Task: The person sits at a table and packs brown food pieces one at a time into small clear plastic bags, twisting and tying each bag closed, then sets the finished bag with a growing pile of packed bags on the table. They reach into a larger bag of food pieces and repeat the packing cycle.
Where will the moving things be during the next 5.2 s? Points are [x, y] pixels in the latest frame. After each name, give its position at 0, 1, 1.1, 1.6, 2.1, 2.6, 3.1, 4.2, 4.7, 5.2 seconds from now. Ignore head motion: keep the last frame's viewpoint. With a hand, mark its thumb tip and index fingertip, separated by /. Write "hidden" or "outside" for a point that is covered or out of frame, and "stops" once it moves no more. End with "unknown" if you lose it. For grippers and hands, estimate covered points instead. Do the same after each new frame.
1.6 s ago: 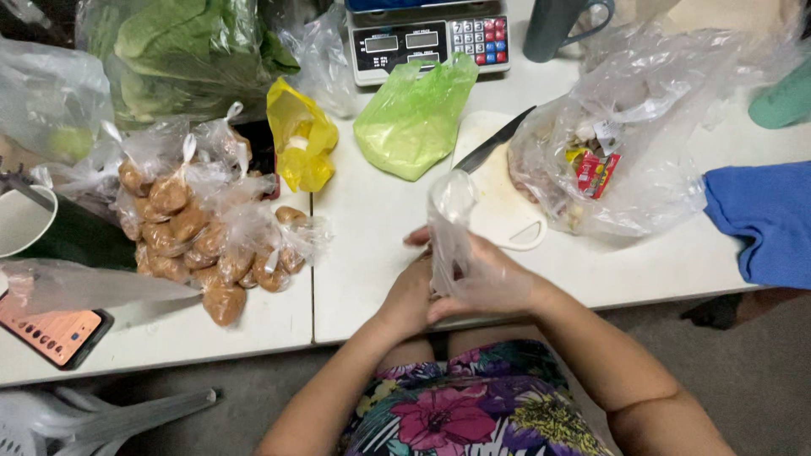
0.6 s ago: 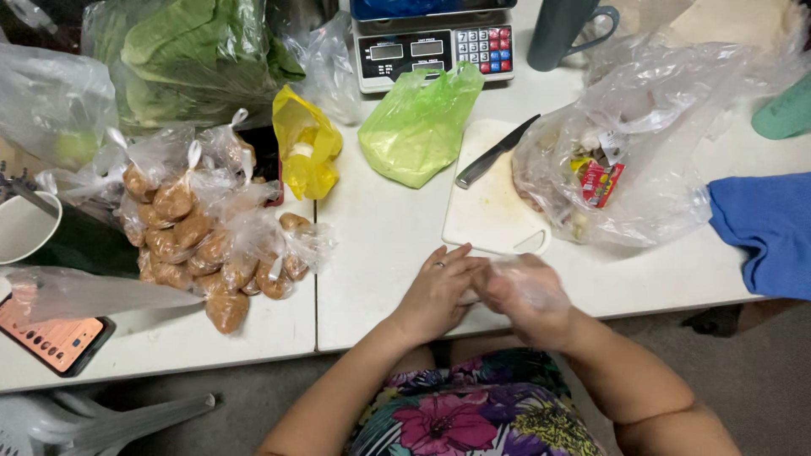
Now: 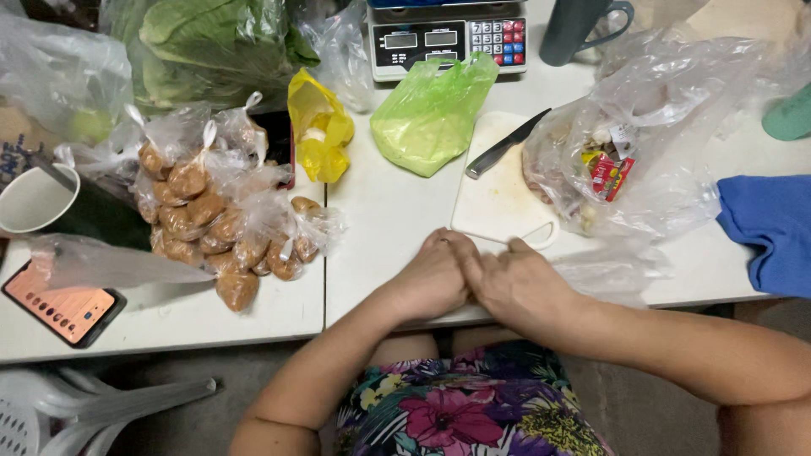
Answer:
small clear bag of brown food: [532, 276] [515, 270] [508, 277] [505, 301] [466, 296] [451, 214] [491, 283] [459, 327] [453, 314] [468, 310]
left hand: [485, 287]/[485, 273] [471, 291]/[466, 265] [464, 290]/[462, 272] [462, 308]/[458, 293] [450, 320]/[461, 312] [466, 208]/[466, 206] [492, 285]/[491, 278] [467, 274]/[469, 270] [464, 283]/[460, 283] [465, 286]/[466, 278]
right hand: [486, 290]/[462, 238] [467, 303]/[485, 270] [453, 303]/[477, 281] [464, 310]/[477, 316] [575, 296]/[587, 288] [509, 269]/[503, 287] [600, 231]/[572, 253] [478, 287]/[497, 278] [484, 291]/[498, 270] [481, 277]/[481, 263]

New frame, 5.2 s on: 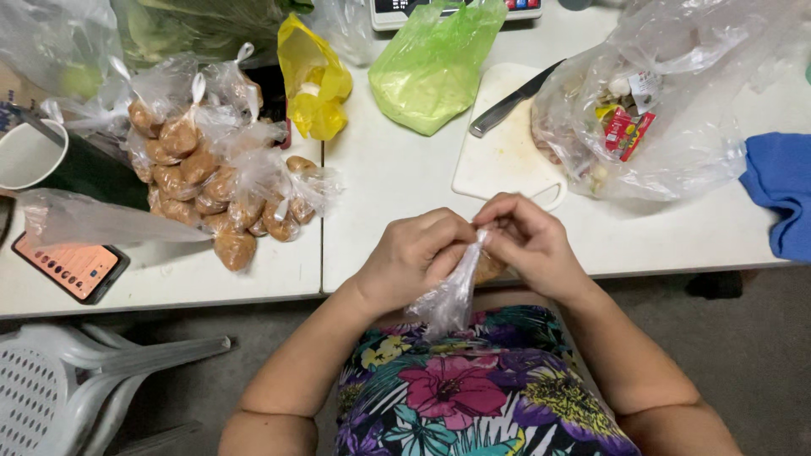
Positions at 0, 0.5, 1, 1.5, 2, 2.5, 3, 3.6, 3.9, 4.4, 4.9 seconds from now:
small clear bag of brown food: [469, 272] [486, 272] [473, 240] [194, 114] [256, 102] stops
small clear bag of brown food: hidden hidden hidden hidden [707, 14] [684, 91] [643, 231] [508, 205] [504, 222] [517, 239] [517, 241]
left hand: [464, 247]/[465, 239] [476, 255]/[480, 243] [444, 248]/[452, 212] [218, 138]/[210, 126] [323, 213]/[322, 208] [348, 224]/[342, 217] [518, 269]/[513, 199] [533, 201]/[518, 189] [485, 199]/[477, 141] [494, 240]/[504, 235] [490, 244]/[500, 236]
right hand: [483, 239]/[483, 224] [494, 218]/[488, 212] [479, 177]/[475, 168] [776, 146]/[785, 137] [719, 26]/[725, 33] unknown

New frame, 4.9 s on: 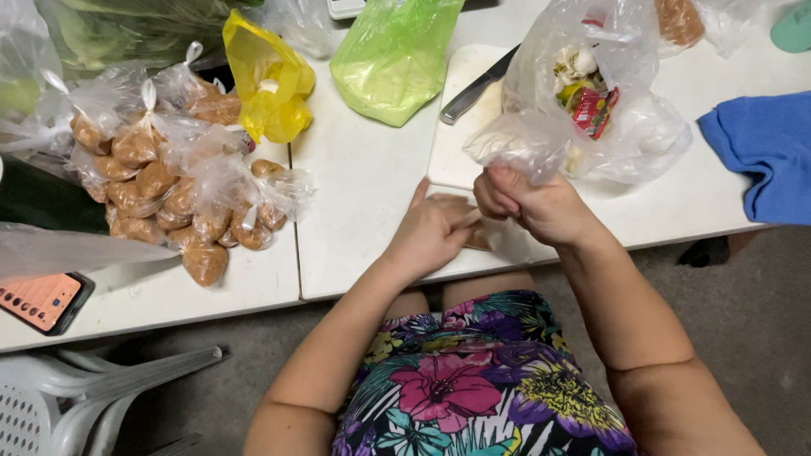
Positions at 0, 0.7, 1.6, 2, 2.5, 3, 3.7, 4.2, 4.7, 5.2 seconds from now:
small clear bag of brown food: [497, 225] [478, 201] [468, 261] [476, 231] [467, 281] [485, 280] [436, 233] [440, 260] [449, 279] [432, 301]
left hand: [471, 230]/[480, 221] [454, 236]/[463, 225] [478, 253]/[479, 217] [469, 246]/[475, 249] [460, 308]/[457, 305] [462, 337]/[465, 318] [442, 247]/[437, 237] [435, 276]/[434, 265] [430, 281]/[435, 272] [417, 239]/[411, 239]
right hand: [494, 163]/[508, 199] [486, 224]/[478, 155] [442, 280]/[450, 248] [698, 176]/[653, 230] [490, 294]/[497, 287] [591, 192]/[590, 192] [544, 201]/[532, 241] [441, 275]/[447, 229] [439, 289]/[451, 254] [433, 247]/[451, 237]

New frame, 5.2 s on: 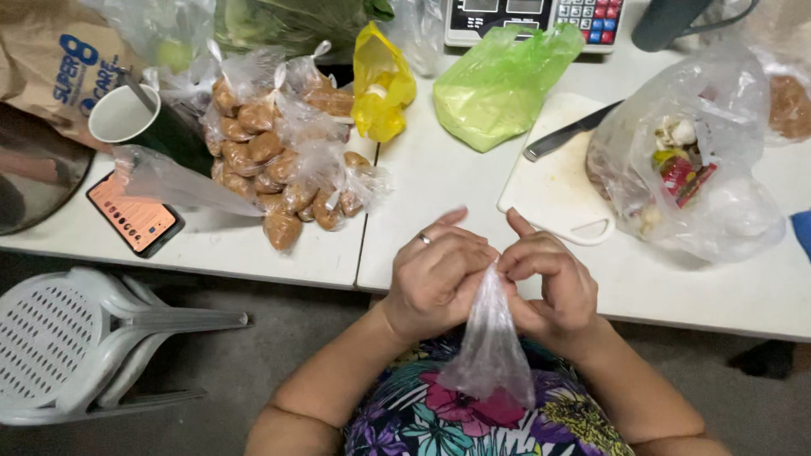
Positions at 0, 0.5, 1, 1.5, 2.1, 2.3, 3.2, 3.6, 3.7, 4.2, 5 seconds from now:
small clear bag of brown food: [488, 323] [476, 300] [491, 302] [520, 286] [525, 268] [405, 192] [260, 101] stops
small clear bag of brown food: hidden hidden hidden hidden hidden hidden outside [799, 138] [775, 154] [666, 229] [543, 233]
small clear bag of brown food: [787, 105] [787, 105] [787, 105] [787, 105] [787, 105] [787, 105] [787, 105] hidden hidden hidden [809, 172]
left hand: [487, 261]/[483, 259] [489, 277]/[483, 273] [490, 270]/[488, 256] [498, 264]/[505, 253] [493, 255]/[519, 236] [376, 177]/[375, 153] [474, 193]/[476, 187] [476, 196]/[478, 190] [481, 199]/[481, 193] [571, 292]/[538, 191] [522, 239]/[494, 120]
right hand: [498, 273]/[521, 268] [511, 287]/[533, 262] [515, 264]/[509, 250] [526, 228]/[524, 228] [540, 190]/[540, 187] [600, 213]/[593, 193] outside unknown

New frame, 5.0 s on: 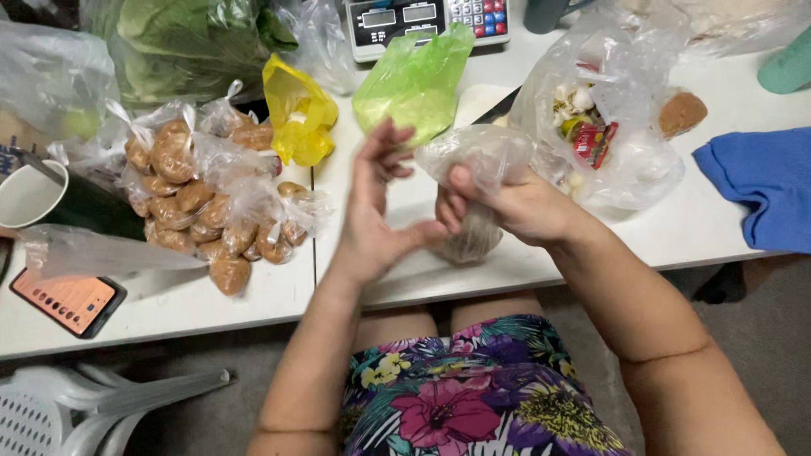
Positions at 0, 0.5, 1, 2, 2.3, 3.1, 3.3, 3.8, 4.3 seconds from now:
small clear bag of brown food: [471, 218] [477, 225] [459, 221] [448, 238] [445, 240] [470, 237] [443, 243] [411, 280] [435, 291]
left hand: [442, 228]/[394, 125] [473, 243]/[482, 221] [468, 266]/[471, 231] [452, 211]/[460, 196] [447, 217]/[456, 202] [459, 242]/[462, 207] [460, 282]/[411, 182] [444, 272]/[445, 226] [457, 292]/[467, 269]
right hand: [460, 172]/[461, 207] [467, 171]/[479, 201] [463, 257]/[440, 153] [468, 239]/[455, 223] [450, 235]/[440, 232] [441, 258]/[430, 233] [437, 228]/[429, 235] [408, 282]/[412, 251] [501, 278]/[498, 231]

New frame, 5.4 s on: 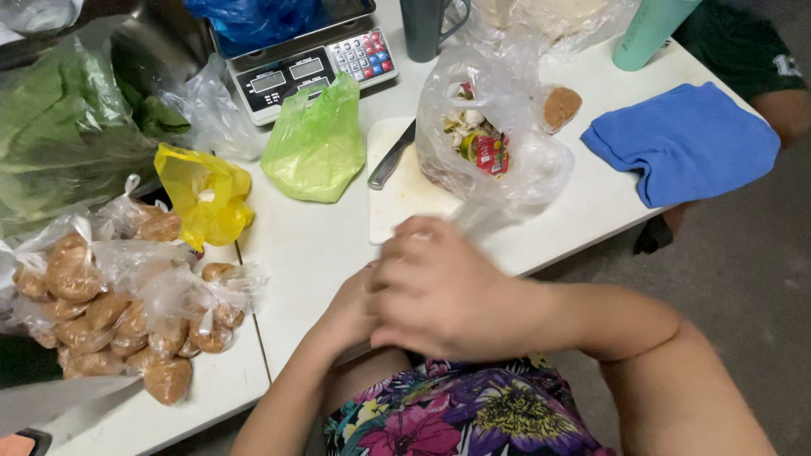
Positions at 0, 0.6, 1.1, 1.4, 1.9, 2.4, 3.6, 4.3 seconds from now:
small clear bag of brown food: [475, 228] [415, 309] [446, 341] [332, 222] [405, 294] [412, 316] [383, 326] [419, 314]
left hand: [411, 306]/[412, 282] [405, 319]/[401, 303] [442, 328]/[443, 319] [347, 217]/[344, 213] [407, 301]/[403, 301] [407, 310]/[405, 303] [395, 306]/[387, 300] [415, 310]/[395, 270]
right hand: [393, 325]/[390, 294] [424, 311]/[459, 314] [455, 203]/[458, 203] [416, 290]/[411, 290] [474, 237]/[454, 238] [413, 313]/[420, 281] [407, 307]/[417, 290] [412, 253]/[408, 250]

